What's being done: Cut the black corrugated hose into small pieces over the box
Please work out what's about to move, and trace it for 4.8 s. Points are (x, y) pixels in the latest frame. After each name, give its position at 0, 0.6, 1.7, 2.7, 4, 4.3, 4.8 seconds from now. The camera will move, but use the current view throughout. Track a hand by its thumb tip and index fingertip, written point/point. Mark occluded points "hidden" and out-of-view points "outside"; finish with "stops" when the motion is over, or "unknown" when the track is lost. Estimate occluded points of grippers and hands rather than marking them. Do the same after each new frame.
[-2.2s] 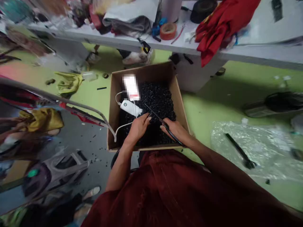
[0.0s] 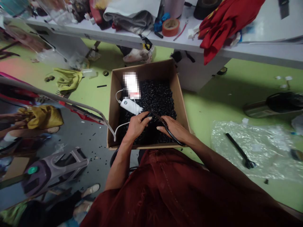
large black-handled scissors: (164, 123) (164, 124) (168, 117) (167, 115) (167, 118) stops
black corrugated hose bundle: (146, 116) (147, 116) (147, 114) (145, 136) (134, 136) stops
left hand: (151, 117)/(151, 114) (151, 118)/(153, 115) (149, 116)/(150, 112) (155, 107)/(155, 102) (152, 107)/(153, 102) (153, 109)/(155, 104) (155, 111)/(157, 108)
right hand: (159, 128)/(160, 122) (161, 127)/(162, 125) (164, 120)/(164, 119) (163, 121)/(164, 114) (161, 124)/(163, 115) (161, 123)/(162, 114) (162, 121)/(162, 119)

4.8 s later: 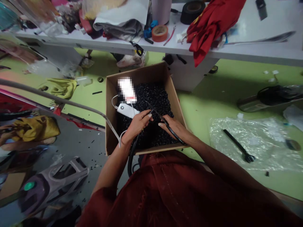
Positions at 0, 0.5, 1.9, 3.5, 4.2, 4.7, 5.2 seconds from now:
black corrugated hose bundle: (134, 144) (135, 144) (138, 139) hidden (130, 145) stops
left hand: (152, 115)/(154, 112) (153, 116)/(153, 120) (148, 111)/(154, 114) unknown

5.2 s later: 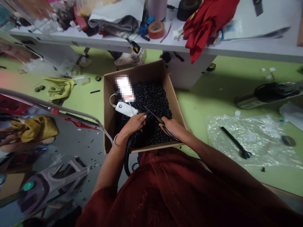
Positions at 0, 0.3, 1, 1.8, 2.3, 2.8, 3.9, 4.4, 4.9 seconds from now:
black corrugated hose bundle: (129, 144) (130, 142) (131, 141) (129, 143) (129, 144) (129, 144) (133, 139) (133, 141) (133, 143)
left hand: (146, 116)/(147, 120) (146, 111)/(148, 114) (146, 111)/(148, 110) (147, 113)/(151, 110) (148, 113)/(152, 112) (149, 113)/(148, 117) (144, 111)/(147, 104) (147, 110)/(149, 112) (148, 114)/(149, 107)
right hand: (161, 125)/(162, 123) (161, 122)/(162, 120) (161, 121)/(161, 119) (156, 127)/(158, 116) (159, 123)/(159, 121) (160, 124)/(161, 123) (159, 121)/(159, 117) stops

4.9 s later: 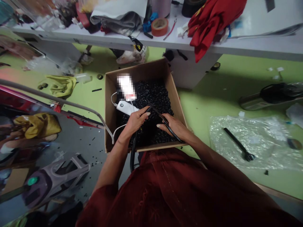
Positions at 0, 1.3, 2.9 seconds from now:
large black-handled scissors: (164, 120) (163, 122) (166, 115)
left hand: (149, 113)/(151, 106) (150, 116)/(153, 113) (147, 106)/(149, 107)
right hand: (158, 125)/(160, 118) (162, 125)/(163, 124) (160, 120)/(161, 118)

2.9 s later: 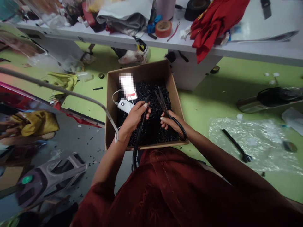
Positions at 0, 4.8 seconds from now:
black corrugated hose bundle: (138, 136) (141, 161)
left hand: (149, 104)/(151, 105) (162, 127)/(167, 125)
right hand: (161, 119)/(162, 117) (158, 124)/(161, 118)

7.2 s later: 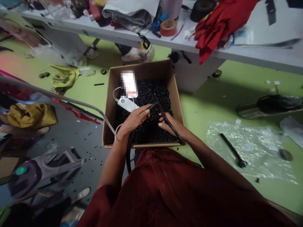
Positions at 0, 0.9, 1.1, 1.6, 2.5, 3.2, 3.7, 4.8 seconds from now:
right hand: (158, 125)/(158, 115) (161, 122)/(161, 120) (161, 122)/(162, 121) (161, 122)/(162, 122) (158, 126)/(159, 118) (161, 123)/(162, 122) (161, 123)/(163, 123) (157, 126)/(158, 121)

